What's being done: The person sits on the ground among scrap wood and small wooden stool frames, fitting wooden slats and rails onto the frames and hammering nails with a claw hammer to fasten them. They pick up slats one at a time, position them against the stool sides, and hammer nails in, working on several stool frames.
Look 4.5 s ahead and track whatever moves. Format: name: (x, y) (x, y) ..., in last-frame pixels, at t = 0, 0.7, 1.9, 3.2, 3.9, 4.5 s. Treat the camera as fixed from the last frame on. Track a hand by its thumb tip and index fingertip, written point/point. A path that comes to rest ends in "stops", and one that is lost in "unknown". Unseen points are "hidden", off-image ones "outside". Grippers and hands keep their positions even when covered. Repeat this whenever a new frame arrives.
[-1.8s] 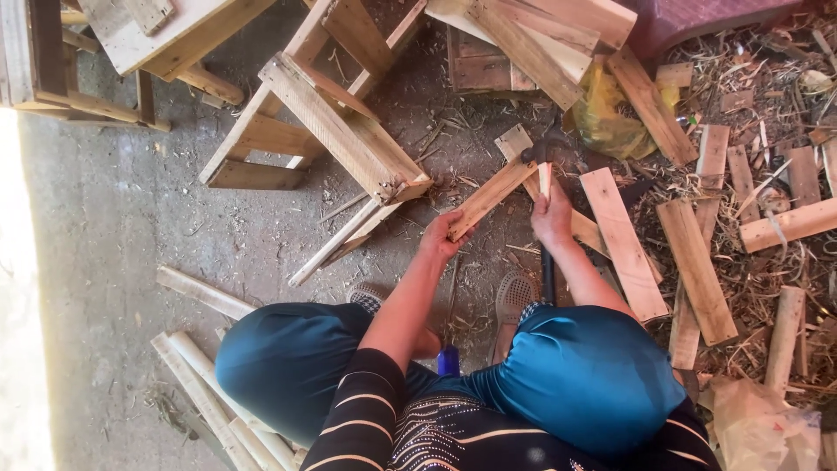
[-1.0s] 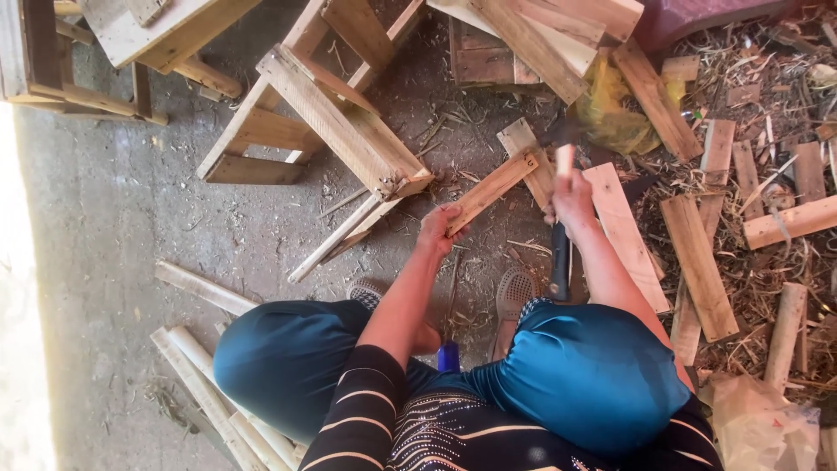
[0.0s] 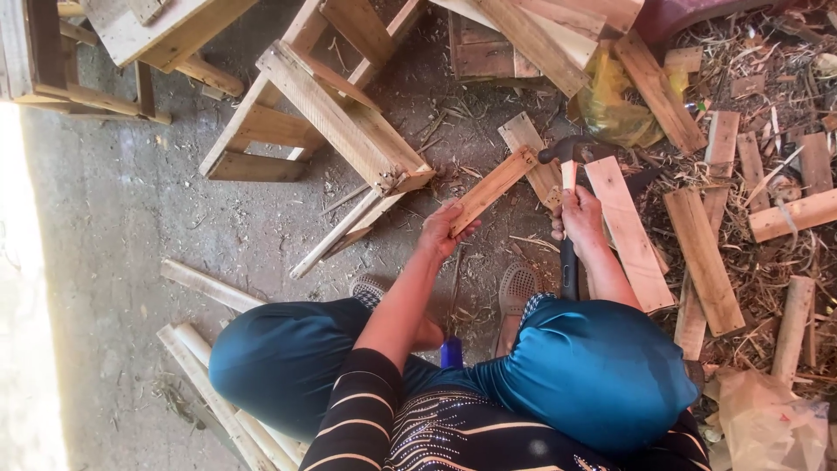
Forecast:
claw hammer: (569, 207) (562, 195) (566, 204) (574, 202) (631, 174) (616, 175)
short wooden slat with nails: (492, 190) (494, 180) (486, 191) (492, 188) (538, 205) (532, 205)
left hand: (458, 206)/(458, 198) (458, 204)/(458, 203) (451, 206)/(445, 206) (465, 205)/(461, 199) (484, 261)/(511, 252) (526, 263)/(494, 203)
right hand: (570, 190)/(561, 190) (557, 191)/(550, 199) (561, 179)/(555, 180) (572, 185)/(565, 186) (604, 169)/(617, 173) (571, 178)/(601, 164)

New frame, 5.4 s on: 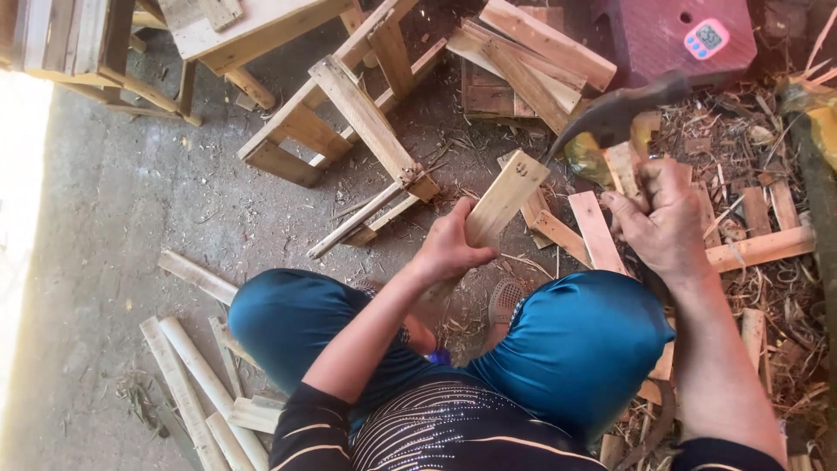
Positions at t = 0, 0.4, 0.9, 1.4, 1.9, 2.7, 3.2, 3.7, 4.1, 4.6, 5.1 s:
claw hammer: (634, 190) (597, 137) (531, 151) (486, 209) (435, 205) (431, 221) (442, 237) (421, 208) (415, 216) (420, 233) (436, 238)
short wooden slat with nails: (490, 216) (500, 181) (413, 163) (307, 154) (303, 160) (304, 167) (279, 168) (273, 176) (280, 179) (304, 173) (299, 176)
left hand: (491, 257)/(483, 215) (473, 228)/(498, 182) (442, 203)/(450, 191) (282, 126)/(314, 124) (289, 128)/(317, 136) (300, 143)/(320, 147) (280, 150)/(297, 152) (279, 165)/(295, 157) (282, 160)/(299, 162) (302, 157)/(323, 160) (300, 158)/(314, 159)
right hand: (613, 198)/(632, 180) (571, 148)/(587, 128) (501, 148)/(523, 128) (473, 210)/(477, 192) (456, 231)/(434, 196) (452, 238)/(430, 210) (469, 257)/(441, 231) (444, 232)/(415, 190) (430, 234)/(406, 198) (448, 251)/(415, 212) (462, 256)/(438, 217)

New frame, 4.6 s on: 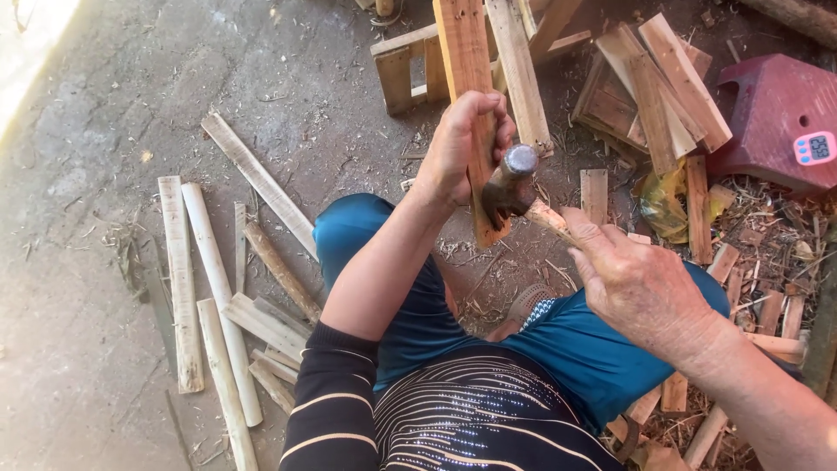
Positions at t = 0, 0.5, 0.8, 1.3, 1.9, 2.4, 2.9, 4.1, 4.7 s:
claw hammer: (560, 228) (558, 237) (555, 244) (561, 281) (593, 287) (588, 276) (603, 253) (610, 259) (820, 336)
short wooden slat with nails: (473, 115) (467, 115) (460, 114) (458, 148) (510, 160) (530, 187) (491, 107) (492, 80) (582, 166)
left hand: (487, 98)/(500, 112) (486, 99)/(490, 106) (481, 108)/(490, 99) (471, 126)/(472, 131) (543, 177)/(532, 167) (556, 196)/(549, 197) (513, 104)/(504, 109) (493, 25)/(521, 47) (592, 140)/(564, 138)
right hand: (581, 256)/(569, 206) (578, 264)/(571, 219) (572, 272)/(562, 229) (560, 297)/(563, 267) (585, 285)/(587, 253) (579, 270)/(581, 241) (602, 233)/(601, 217) (605, 264)/(589, 231) (788, 327)/(804, 286)

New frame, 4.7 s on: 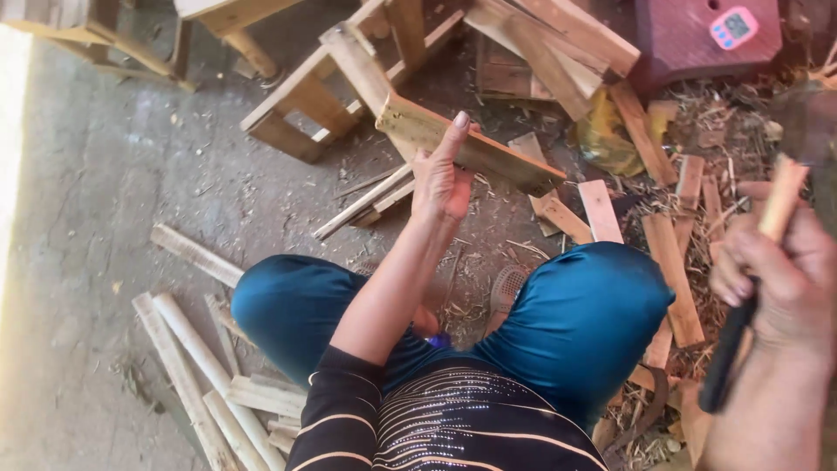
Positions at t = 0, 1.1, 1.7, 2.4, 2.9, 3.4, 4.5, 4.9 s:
claw hammer: (769, 235) (589, 206) (561, 192) (552, 200) (564, 197) (554, 203) (556, 188) (554, 193)
short wooden slat with nails: (471, 147) (513, 199) (485, 187) stops
left hand: (458, 123)/(449, 124) (483, 229)/(483, 196) (475, 213)/(467, 187) (472, 216)/(467, 190) stops
right hand: (730, 237)/(736, 184) (566, 189)/(572, 177) (553, 183)/(557, 167) (550, 182)/(544, 176) (562, 181)/(557, 174) (550, 186)/(545, 179) (551, 178)/(550, 162) (550, 178)/(546, 167)

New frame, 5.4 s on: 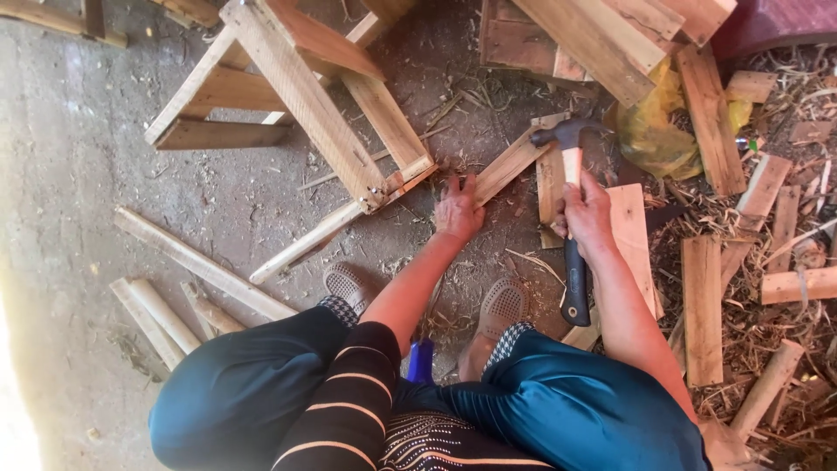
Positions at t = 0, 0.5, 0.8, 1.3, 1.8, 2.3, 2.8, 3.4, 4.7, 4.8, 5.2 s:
claw hammer: (574, 203) (586, 195) (587, 194) (578, 198) (608, 218) (590, 233) (599, 237) (597, 238) (595, 216) (581, 228) (579, 227)
short wooden slat with nails: (501, 170) (501, 170) (502, 164) (502, 172) (500, 167) (492, 189) (494, 194) (516, 202) (497, 184) stops
left hand: (481, 207)/(473, 175) (483, 208)/(474, 173) (481, 208)/(473, 173) (480, 206)/(474, 171) (481, 200)/(485, 187) (478, 207)/(488, 211) (487, 223)/(490, 204) (515, 215)/(514, 210) (487, 196)/(475, 196) (486, 196)/(476, 194) (485, 197)/(479, 189)
right hand: (572, 182)/(565, 176) (584, 172)/(579, 162) (582, 178)/(584, 158) (571, 177)/(567, 157) (605, 211)/(612, 188) (593, 224)/(594, 204) (596, 232)/(606, 212) (594, 228)/(604, 205) (594, 197)/(588, 182) (585, 203)/(579, 190) (580, 204)/(574, 194)

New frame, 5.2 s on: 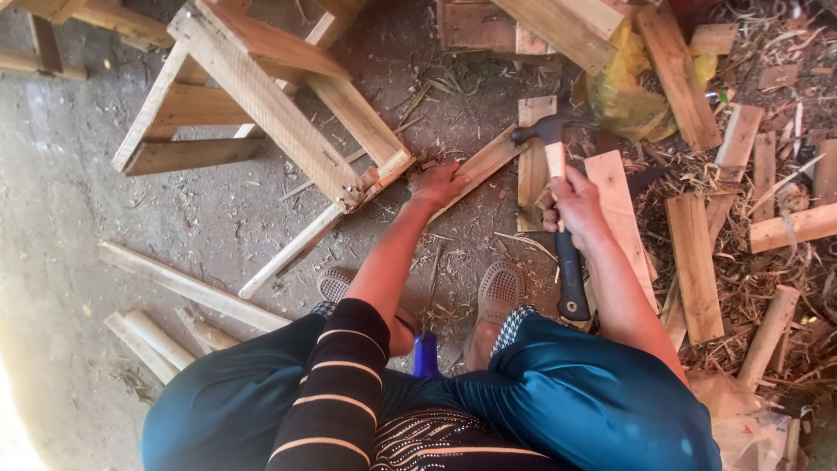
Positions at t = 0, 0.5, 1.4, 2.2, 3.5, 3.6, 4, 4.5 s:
claw hammer: (561, 199) (567, 195) (574, 179) (574, 181) (581, 182) (572, 183) (564, 184) (597, 214)
left hand: (469, 181)/(462, 175) (468, 183)/(460, 180) (478, 181)/(481, 144) (480, 183)/(478, 147) (487, 185)/(485, 147) (486, 186)/(484, 147) (485, 183)/(484, 143) (487, 170)/(498, 189)
right hand: (560, 176)/(553, 167) (566, 173)/(561, 162) (569, 179)/(574, 153) (572, 179)/(577, 152) (574, 174)/(581, 149) (567, 172)/(568, 153) (562, 168)/(557, 159) (577, 207)/(583, 210)

